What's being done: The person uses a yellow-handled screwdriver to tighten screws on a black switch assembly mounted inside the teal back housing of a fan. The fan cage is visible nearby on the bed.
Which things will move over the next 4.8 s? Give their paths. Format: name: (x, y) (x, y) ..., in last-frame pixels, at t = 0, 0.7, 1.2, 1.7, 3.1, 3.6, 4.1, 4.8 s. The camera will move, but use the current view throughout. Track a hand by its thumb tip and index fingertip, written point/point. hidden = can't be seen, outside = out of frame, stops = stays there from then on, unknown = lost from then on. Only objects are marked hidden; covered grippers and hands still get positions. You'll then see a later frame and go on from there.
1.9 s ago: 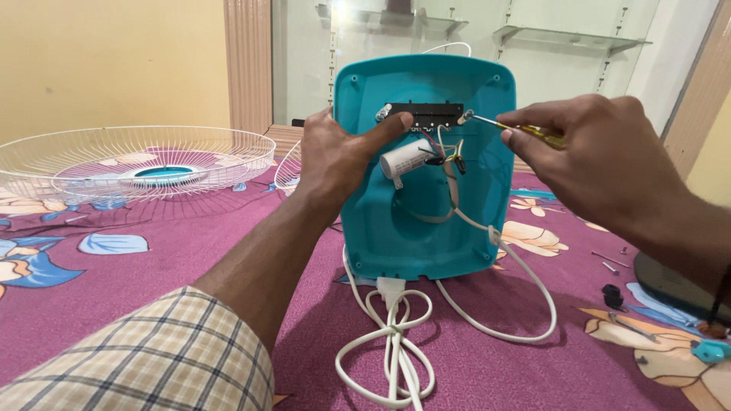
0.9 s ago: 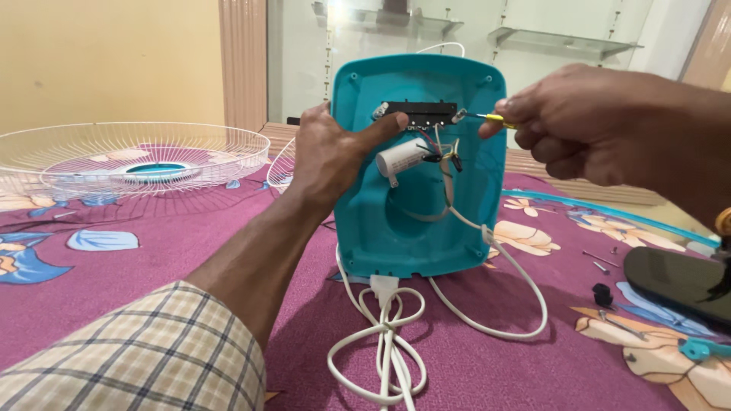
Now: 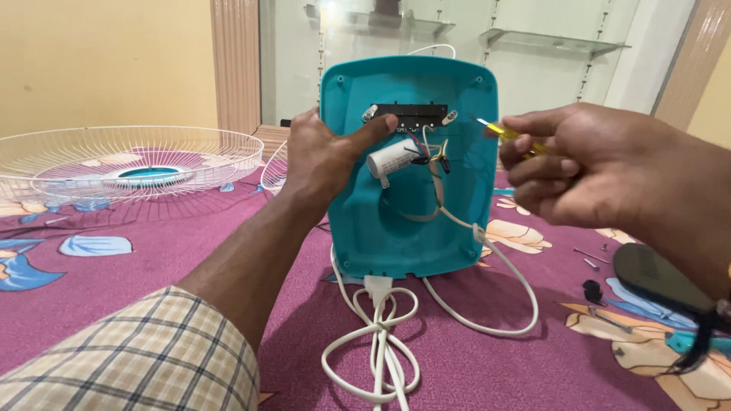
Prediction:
yellow-handled screwdriver: (514, 138) (505, 134) (507, 130) (507, 133) (486, 128) (488, 141) (495, 139) (446, 96)
right hand: (511, 121)/(495, 130) (493, 144)/(480, 123) (486, 138)/(475, 120) (491, 142)/(478, 122) (477, 113)/(466, 125) (496, 125)/(474, 136) (492, 122)/(483, 134) (456, 106)/(451, 90)

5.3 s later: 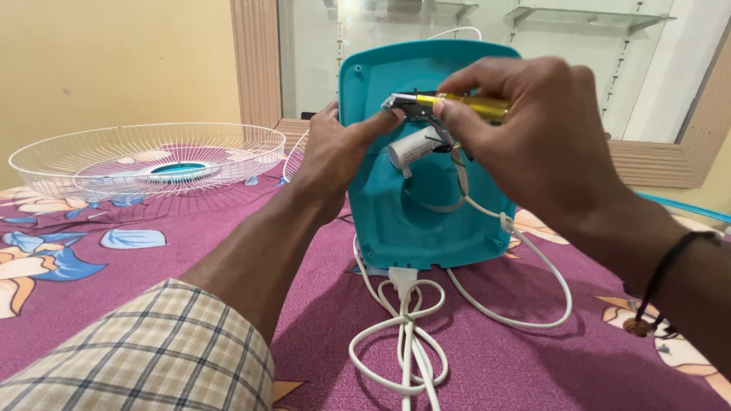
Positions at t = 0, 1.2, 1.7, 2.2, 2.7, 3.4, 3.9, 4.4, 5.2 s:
yellow-handled screwdriver: (455, 105) (447, 108) (441, 92) (441, 94) (439, 121) (472, 118) (467, 103) (456, 105) (437, 116)
left hand: (399, 117)/(386, 107) (402, 116)/(388, 107) (404, 120)/(379, 96) (405, 120)/(367, 96) (404, 118)/(384, 101) (407, 114)/(388, 103) (403, 116)/(387, 109) (405, 115)/(391, 106) (403, 115)/(391, 102)
right hand: (442, 104)/(442, 90) (430, 110)/(433, 99) (426, 82)/(426, 65) (418, 100)/(421, 84) (438, 102)/(431, 117) (461, 96)/(446, 114) (460, 109)/(458, 98) (447, 114)/(439, 102) (449, 99)/(446, 125)

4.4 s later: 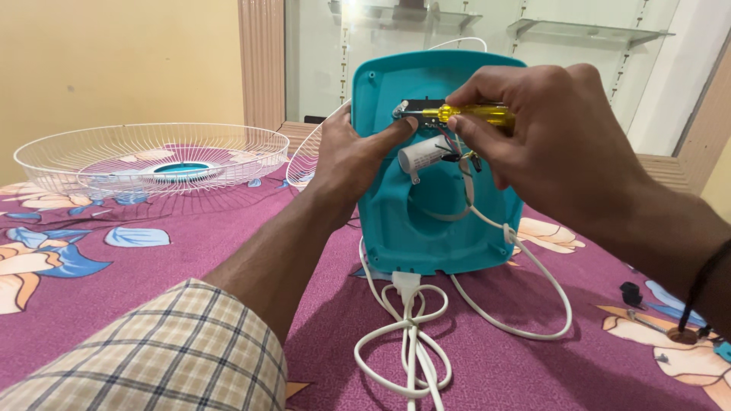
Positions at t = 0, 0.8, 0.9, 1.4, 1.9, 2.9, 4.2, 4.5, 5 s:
yellow-handled screwdriver: (466, 114) (446, 124) (449, 128) (469, 108) (463, 111) (465, 91) (468, 112) stops
right hand: (457, 122)/(449, 111) (458, 108)/(454, 133) (463, 113)/(457, 140) (464, 115)/(463, 99) (456, 120)/(450, 98) (453, 83)/(463, 95) (457, 116)/(458, 99) (455, 117)/(458, 104) (451, 121)/(451, 110)

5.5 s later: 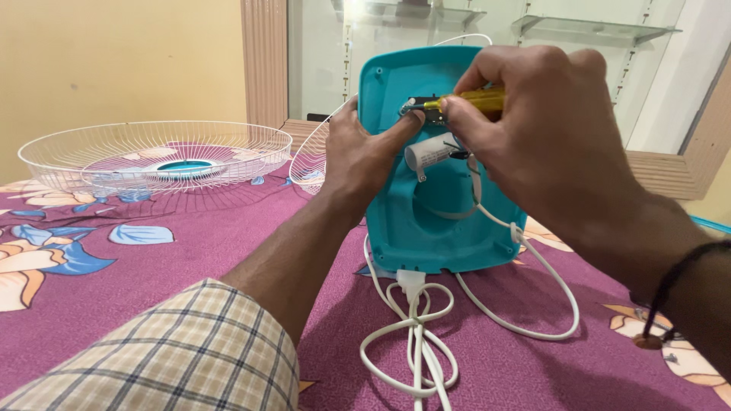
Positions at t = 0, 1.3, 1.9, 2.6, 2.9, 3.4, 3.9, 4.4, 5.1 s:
yellow-handled screwdriver: (466, 103) (495, 100) (471, 110) (466, 117) (455, 124) (463, 129) (456, 107) (483, 116) (472, 113)
left hand: (421, 117)/(359, 105) (417, 115)/(396, 105) (417, 116)/(394, 108) (419, 116)/(388, 109) (419, 116)/(387, 105) (420, 118)/(386, 110) (420, 118)/(397, 109) stops
right hand: (449, 101)/(460, 100) (486, 105)/(488, 94) (461, 118)/(463, 104) (451, 127)/(458, 108) (437, 134)/(448, 118) (448, 134)/(460, 124) (456, 96)/(459, 130) (503, 100)/(484, 122) (465, 118)/(460, 101)

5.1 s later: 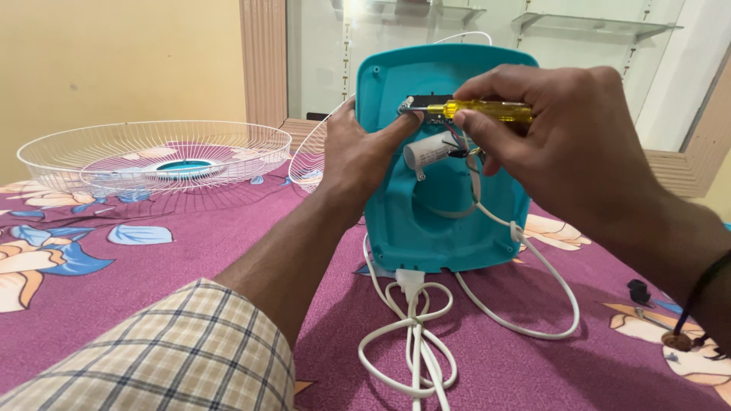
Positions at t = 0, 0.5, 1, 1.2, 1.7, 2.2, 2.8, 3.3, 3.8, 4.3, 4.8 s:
yellow-handled screwdriver: (472, 111) (471, 110) (457, 121) (466, 132) (497, 94) (469, 114) (467, 121) (461, 122) (484, 95) (472, 108) (470, 110)
left hand: (420, 115)/(395, 109) (420, 114)/(376, 103) (420, 116)/(393, 104) stops
right hand: (464, 115)/(459, 98) (459, 108)/(460, 100) (477, 101)/(467, 134) (481, 110)/(471, 137) (492, 91)/(498, 87) (464, 118)/(468, 97) (454, 121)/(460, 104) (462, 109)/(462, 143) (501, 83)/(493, 89) (468, 110)/(465, 95) (463, 116)/(462, 95)

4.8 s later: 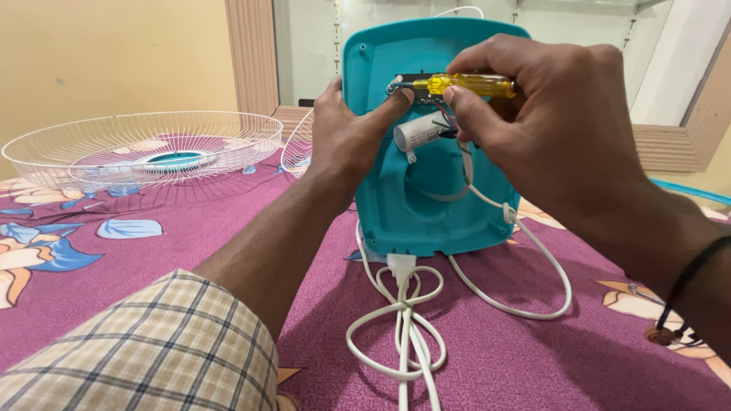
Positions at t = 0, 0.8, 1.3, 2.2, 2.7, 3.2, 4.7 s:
yellow-handled screwdriver: (457, 85) (446, 100) (456, 97) (463, 81) (456, 87) (442, 97) (457, 78)
right hand: (450, 91)/(448, 69) (420, 89)/(444, 99) (472, 77)/(459, 113) (455, 83)/(451, 68) (442, 78)/(449, 87) (461, 76)/(443, 121) (442, 71)/(447, 65)

